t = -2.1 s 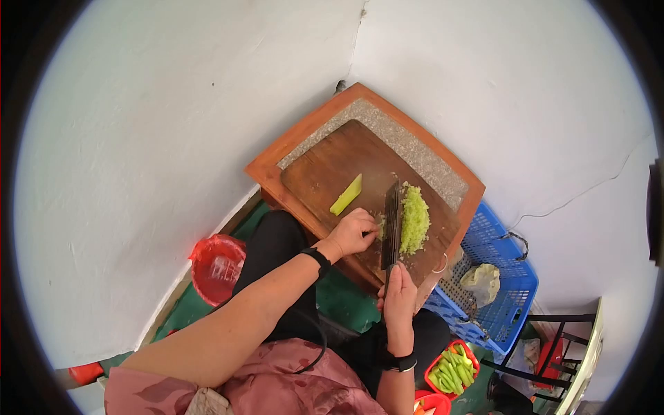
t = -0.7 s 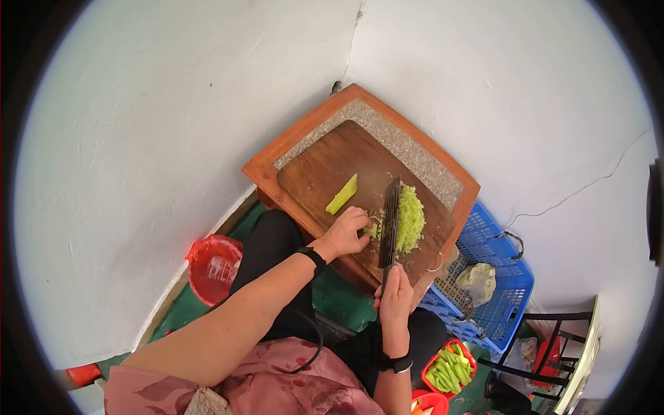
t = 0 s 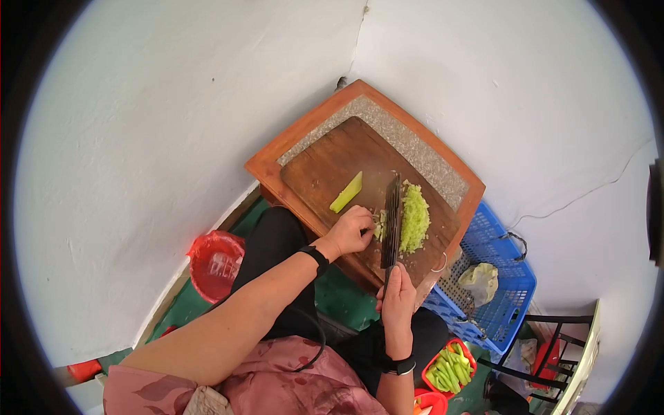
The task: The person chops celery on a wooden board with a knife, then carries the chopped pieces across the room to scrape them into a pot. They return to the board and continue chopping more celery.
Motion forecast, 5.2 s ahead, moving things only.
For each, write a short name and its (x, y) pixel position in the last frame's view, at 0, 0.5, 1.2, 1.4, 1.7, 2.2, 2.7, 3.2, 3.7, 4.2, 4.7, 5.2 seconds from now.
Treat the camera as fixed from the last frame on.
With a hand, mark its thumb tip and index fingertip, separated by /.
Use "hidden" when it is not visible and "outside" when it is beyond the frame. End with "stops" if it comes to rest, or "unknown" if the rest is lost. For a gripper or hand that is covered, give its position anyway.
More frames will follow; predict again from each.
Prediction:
cleaver with dark patterned blade: (391, 226) (385, 236) (386, 230) (386, 230) (389, 232) (382, 232) (393, 229) (393, 230) (383, 231) (388, 230) (383, 234) (378, 236)

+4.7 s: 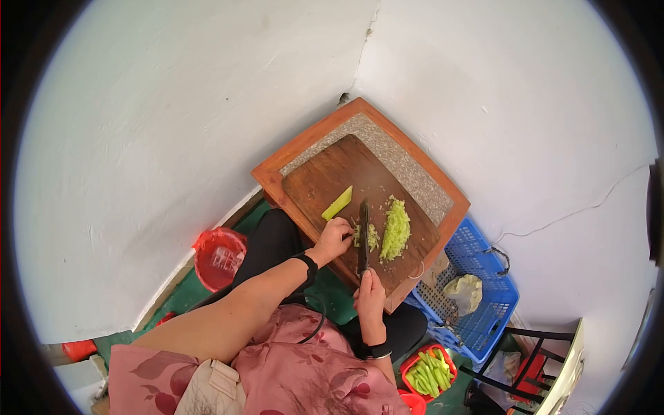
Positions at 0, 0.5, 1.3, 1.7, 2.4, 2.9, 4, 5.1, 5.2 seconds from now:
cleaver with dark patterned blade: (363, 242) (359, 243) (380, 239) (382, 242) (374, 239) (369, 238) (367, 239) (382, 238) (383, 239)
left hand: (350, 239)/(352, 233) (347, 240)/(350, 235) (334, 229)/(341, 217) (346, 251)/(350, 235) (347, 256)/(349, 228) stops
right hand: (367, 273)/(364, 268) (362, 274)/(359, 269) (378, 273)/(374, 269) (381, 275)/(377, 272) (371, 272)/(370, 268) (368, 273)/(366, 269) (366, 273)/(364, 269) (379, 271)/(375, 268) (381, 273)/(377, 269)

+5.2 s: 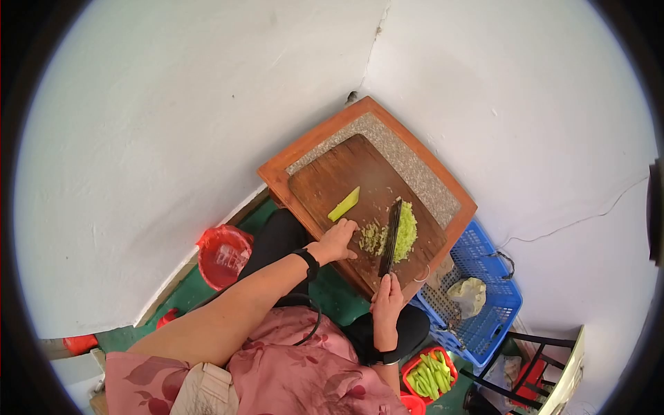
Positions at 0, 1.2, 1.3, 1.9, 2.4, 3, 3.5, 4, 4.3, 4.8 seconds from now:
cleaver with dark patterned blade: (390, 242) (380, 241) (383, 240) (383, 239) (373, 238) (383, 239) (387, 240) (381, 239) (375, 239) (372, 239)
right hand: (387, 276)/(382, 272) (379, 273)/(376, 268) (381, 274)/(378, 269) (380, 274)/(377, 269) (373, 272)/(370, 268) (382, 272)/(378, 268) (386, 273)/(381, 269) (380, 272)/(377, 267) (376, 272)/(371, 270) (371, 274)/(369, 269)

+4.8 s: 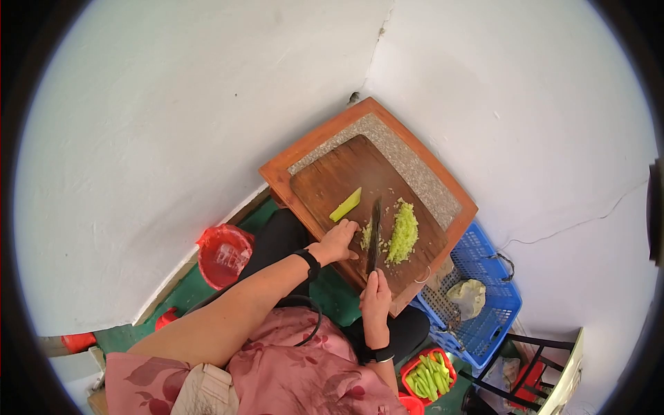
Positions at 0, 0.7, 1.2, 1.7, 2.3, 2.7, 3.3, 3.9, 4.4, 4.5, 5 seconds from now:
cleaver with dark patterned blade: (373, 240) (389, 248) (384, 257) (390, 255) (394, 252) (393, 250) (410, 244) (393, 250) (376, 251) (378, 250) (372, 249)
left hand: (355, 257)/(357, 230) (349, 259)/(378, 245) (349, 253)/(372, 231) (351, 254)/(378, 234) (361, 215)/(378, 217) (367, 219)/(386, 224) (362, 224)/(374, 229) (360, 230)/(362, 219) (360, 249)/(365, 231) (362, 248)/(365, 229) (356, 238)/(362, 230)
right hand: (373, 274)/(371, 270) (399, 279)/(384, 288) (399, 288)/(382, 298) (403, 287)/(387, 296) (410, 290)/(395, 304) (409, 286)/(395, 298) (420, 279)/(400, 285) (392, 290)/(383, 284) (381, 286)/(376, 281) stops

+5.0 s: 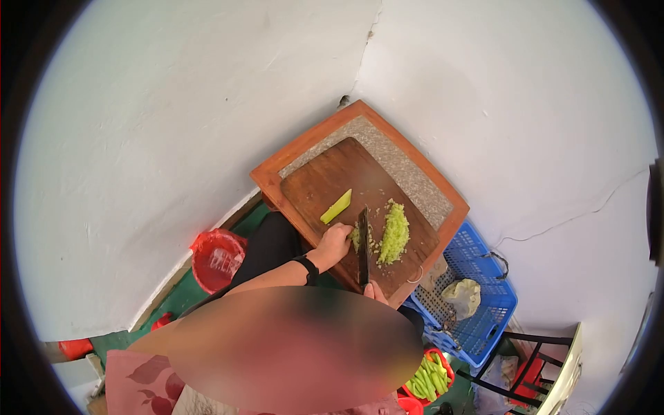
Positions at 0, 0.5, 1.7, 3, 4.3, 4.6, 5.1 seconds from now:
cleaver with dark patterned blade: (363, 250) (368, 251) (364, 254) (373, 251) (356, 250) (368, 250) (382, 250)

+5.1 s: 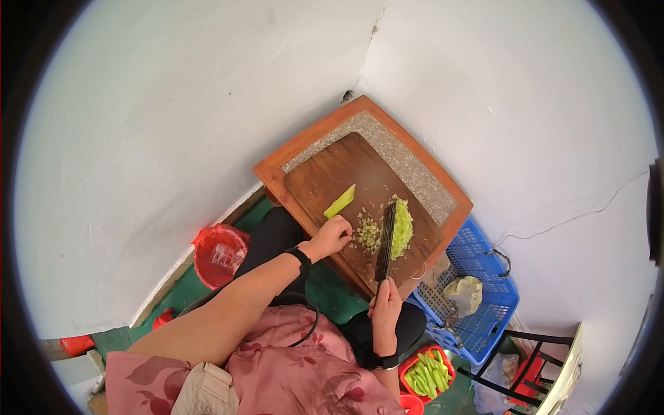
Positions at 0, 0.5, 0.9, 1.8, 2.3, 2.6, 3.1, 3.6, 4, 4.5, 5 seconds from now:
cleaver with dark patterned blade: (386, 246) (385, 247) (378, 246) (375, 242) (372, 242) (372, 242) (368, 243) (363, 245) (357, 249) (377, 248) (384, 245)
left hand: (350, 237)/(348, 234) (367, 231)/(375, 217) (361, 229)/(365, 222) (352, 247)/(354, 222) (352, 246)/(354, 223) (351, 239)/(352, 225) (350, 237)/(350, 230) (345, 236)/(348, 232) (338, 226)/(341, 231) stops
right hand: (385, 281)/(377, 278) (387, 281)/(379, 279) (381, 281)/(377, 276) (377, 277)/(373, 272) (375, 277)/(371, 273) (373, 277)/(370, 272) (369, 278)/(368, 273) (368, 279)/(365, 273) (365, 286)/(362, 281) (381, 283)/(375, 279) (385, 281)/(378, 278)

